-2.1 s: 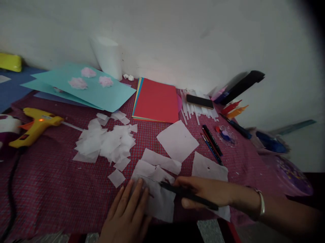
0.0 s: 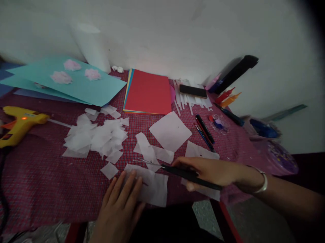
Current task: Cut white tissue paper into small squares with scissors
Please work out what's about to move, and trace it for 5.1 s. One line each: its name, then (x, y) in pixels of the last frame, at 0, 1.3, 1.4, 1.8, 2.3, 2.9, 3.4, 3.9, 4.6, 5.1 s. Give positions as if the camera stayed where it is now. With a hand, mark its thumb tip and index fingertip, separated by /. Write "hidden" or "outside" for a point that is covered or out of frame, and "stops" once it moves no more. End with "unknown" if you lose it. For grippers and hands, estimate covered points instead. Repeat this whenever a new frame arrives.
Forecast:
black-handled scissors: (178, 172) (191, 201) (196, 202) (186, 200) (190, 205) (172, 199) (171, 198) (168, 198) (163, 197) (194, 178)
white tissue sheet with a tear: (147, 185) (141, 186) (142, 185) (139, 186) (141, 190) (139, 190) (141, 190) (136, 192) (111, 189) (87, 145)
left hand: (140, 198)/(142, 179) (150, 216)/(155, 204) (151, 217)/(155, 205) (149, 225)/(156, 206) (134, 214)/(141, 208) (127, 208)/(136, 198) (127, 210)/(133, 196) (122, 211)/(130, 200) (113, 178)/(116, 170) (92, 131)/(95, 125)
right hand: (184, 191)/(174, 176) (205, 227)/(196, 210) (205, 228)/(196, 211) (194, 226)/(187, 207) (196, 230)/(188, 214) (175, 222)/(172, 206) (173, 220)/(172, 207) unknown

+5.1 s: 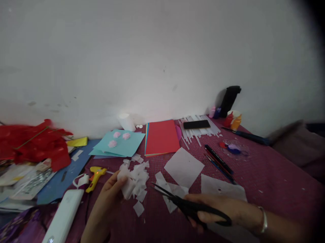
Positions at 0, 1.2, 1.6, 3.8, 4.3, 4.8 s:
black-handled scissors: (185, 205) (154, 183) (152, 184) (127, 205) (128, 205) (130, 192)
white tissue sheet with a tear: (126, 184) (130, 179) (129, 177) (103, 193) (104, 194) (108, 190)
left hand: (128, 177)/(129, 173) (128, 172)/(130, 166) (130, 171)/(132, 166) (98, 198)/(102, 182) (95, 198)/(103, 190) (97, 196)/(102, 183)
right hand: (200, 219)/(184, 218) (156, 196)/(151, 190) (153, 195)/(152, 192) (120, 214)/(122, 210) (121, 212)/(122, 207) (130, 191)/(127, 204)

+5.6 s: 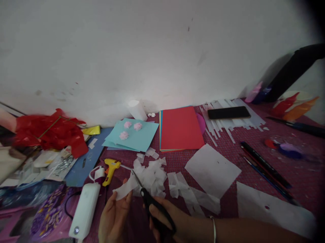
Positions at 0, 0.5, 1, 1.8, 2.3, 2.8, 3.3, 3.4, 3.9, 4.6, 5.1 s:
black-handled scissors: (149, 202) (159, 197) (149, 206) (149, 199) (153, 208) (149, 202) (156, 190) (154, 191) (159, 202) (151, 201) (150, 197)
white tissue sheet with a tear: (126, 188) (124, 186) (123, 184) (129, 184) (123, 180) (129, 182) (122, 180) (124, 180) (129, 175) (131, 180) (130, 179)
right hand: (151, 206)/(149, 212) (157, 200)/(156, 206) (143, 222)/(145, 217) (145, 206)/(149, 208) (151, 224)/(153, 217) (145, 214)/(148, 211) (163, 188)/(154, 201) (164, 188)/(152, 203) (164, 206)/(159, 213) (149, 214)/(150, 209) (149, 208)/(151, 207)

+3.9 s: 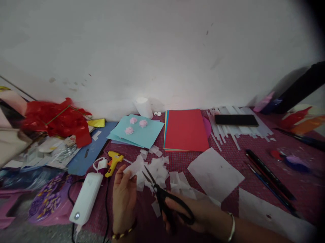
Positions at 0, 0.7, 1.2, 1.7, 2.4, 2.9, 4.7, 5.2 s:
black-handled scissors: (162, 196) (153, 195) (153, 192) (156, 192) (210, 177) (232, 211) (165, 209) (166, 204)
white tissue sheet with a tear: (134, 168) (135, 173) (134, 172) (140, 168) hidden hidden hidden hidden
folded white tissue strip: (175, 182) (175, 182) (175, 182) (175, 182) (175, 182) (177, 182) (142, 192) (139, 195)
left hand: (132, 171)/(125, 166) (137, 173)/(132, 169) (137, 171)/(131, 169) (143, 179)/(139, 162) (144, 177)/(145, 174) (177, 196)/(178, 196) (140, 190)/(136, 181) (142, 196)/(139, 171)
right hand: (168, 201)/(162, 207) (151, 207)/(152, 203) (152, 201)/(153, 201) (168, 185)/(154, 208) (229, 190)/(202, 191) (246, 231)/(228, 221) (166, 237)/(158, 210) (175, 224)/(164, 212)

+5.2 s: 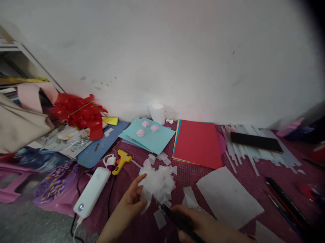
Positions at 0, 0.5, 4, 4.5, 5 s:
black-handled scissors: (172, 216) (171, 208) (169, 213) (171, 204) (174, 216)
folded white tissue strip: (146, 200) (147, 193) (140, 199) (147, 188) (144, 186)
left hand: (148, 201)/(147, 174) (150, 194)/(150, 169) (145, 191)/(145, 197) (147, 188)/(149, 184) (144, 185)/(140, 171)
right hand: (180, 241)/(169, 225) (179, 233)/(170, 214) (172, 230)/(164, 216) (172, 209)/(168, 210) (181, 236)/(172, 224)

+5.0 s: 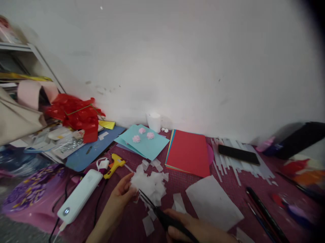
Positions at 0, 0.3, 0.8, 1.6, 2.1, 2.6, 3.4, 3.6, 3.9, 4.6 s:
black-handled scissors: (164, 218) (159, 217) (156, 212) (158, 208) (205, 225) outside outside outside (192, 197) (172, 186)
white tissue strip with a small hole: (179, 204) (179, 204) (179, 204) (179, 204) (179, 204) (179, 204) (182, 217) (175, 226) (162, 217) (159, 210)
left hand: (138, 187)/(134, 175) (135, 188)/(131, 176) (140, 190)/(135, 176) (141, 193)/(143, 175) (144, 195)/(145, 184) (177, 209)/(178, 209) (185, 211)/(177, 208) (177, 209)/(171, 198) (163, 203)/(162, 187) (160, 207)/(162, 192)
right hand: (169, 235)/(161, 227) (160, 229)/(155, 224) (152, 226)/(149, 216) (173, 205)/(150, 222) outside/(193, 240) outside outside outside (196, 208)/(189, 199) (177, 190)/(169, 192)

